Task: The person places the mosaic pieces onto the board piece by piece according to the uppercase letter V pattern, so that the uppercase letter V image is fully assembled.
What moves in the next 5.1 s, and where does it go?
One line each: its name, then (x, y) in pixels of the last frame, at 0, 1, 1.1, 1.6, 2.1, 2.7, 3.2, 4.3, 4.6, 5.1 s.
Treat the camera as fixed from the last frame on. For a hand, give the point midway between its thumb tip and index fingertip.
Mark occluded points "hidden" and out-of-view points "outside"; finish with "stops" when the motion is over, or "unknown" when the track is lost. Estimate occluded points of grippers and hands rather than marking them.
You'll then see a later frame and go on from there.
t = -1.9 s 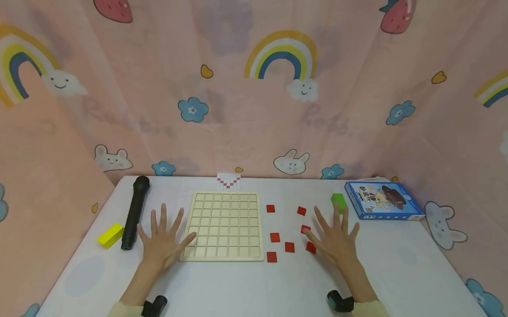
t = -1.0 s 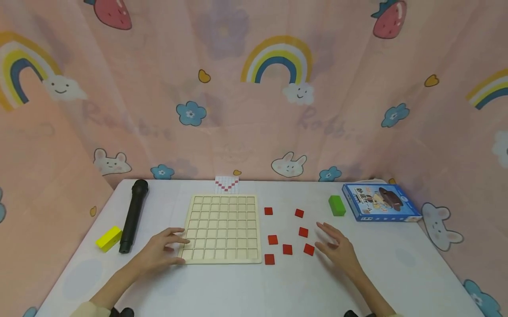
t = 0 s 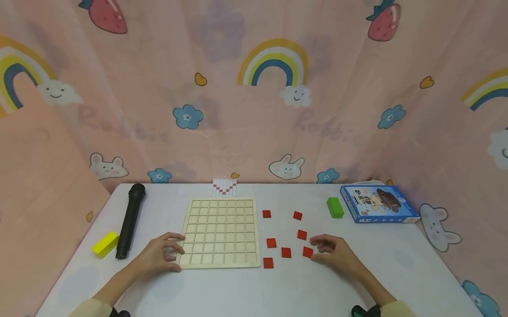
red square mosaic tile: (307, 253) (307, 251) (308, 250) (311, 248) (312, 246) (311, 245) (304, 243) (277, 241) (266, 241) (246, 244)
right hand: (316, 245) (317, 247) (318, 245) (322, 243) (322, 242) (321, 241) (316, 240) (288, 238) (277, 238) (257, 240)

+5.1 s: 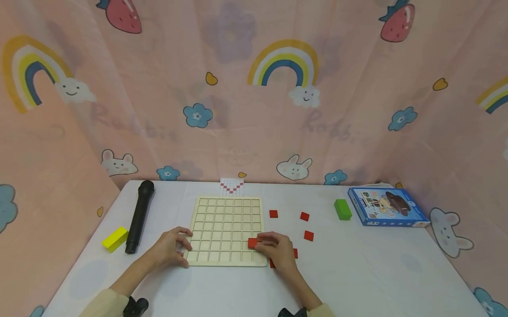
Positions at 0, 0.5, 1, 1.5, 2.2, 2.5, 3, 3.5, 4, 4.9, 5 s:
red square mosaic tile: (252, 243) (233, 245) (226, 245) stops
right hand: (263, 239) (244, 241) (236, 242) (237, 241) (300, 228) (312, 231) (318, 233) stops

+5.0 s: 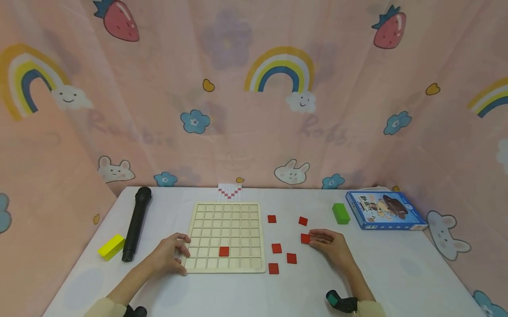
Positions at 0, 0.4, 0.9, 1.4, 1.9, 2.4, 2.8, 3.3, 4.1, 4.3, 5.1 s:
red square mosaic tile: (306, 239) (305, 239) (301, 240) (292, 239) (279, 240) (269, 240) (251, 237) (232, 238) (221, 240) (220, 240) (215, 241)
right hand: (317, 235) (316, 235) (312, 235) (303, 235) (291, 237) (280, 236) (262, 234) (243, 235) (231, 236) (230, 236) (226, 236)

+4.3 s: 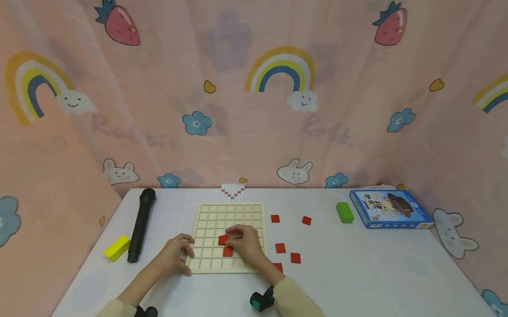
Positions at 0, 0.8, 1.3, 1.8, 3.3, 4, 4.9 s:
right hand: (233, 236) (230, 237) (239, 231) (268, 223) (317, 218) stops

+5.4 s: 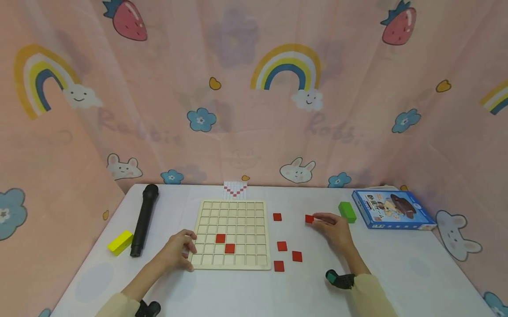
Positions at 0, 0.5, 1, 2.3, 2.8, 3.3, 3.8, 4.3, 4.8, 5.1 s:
red square mosaic tile: (310, 218) (304, 221) (295, 226) (247, 228) (231, 226) (218, 229) (212, 228) stops
right hand: (321, 217) (315, 219) (307, 223) (257, 225) (241, 224) (227, 225) (224, 225) (241, 221) (267, 219) (285, 214)

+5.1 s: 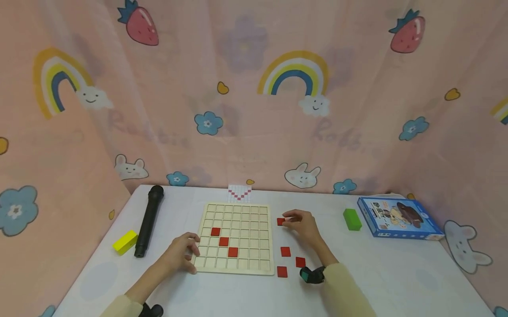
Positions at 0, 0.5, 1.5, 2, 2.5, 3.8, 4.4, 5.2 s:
red square mosaic tile: (281, 221) (280, 221) (281, 220) (276, 218) (265, 218) (231, 219) (216, 222) (207, 223)
right hand: (289, 219) (292, 219) (291, 218) (286, 217) (275, 217) (242, 218) (226, 220) (220, 219)

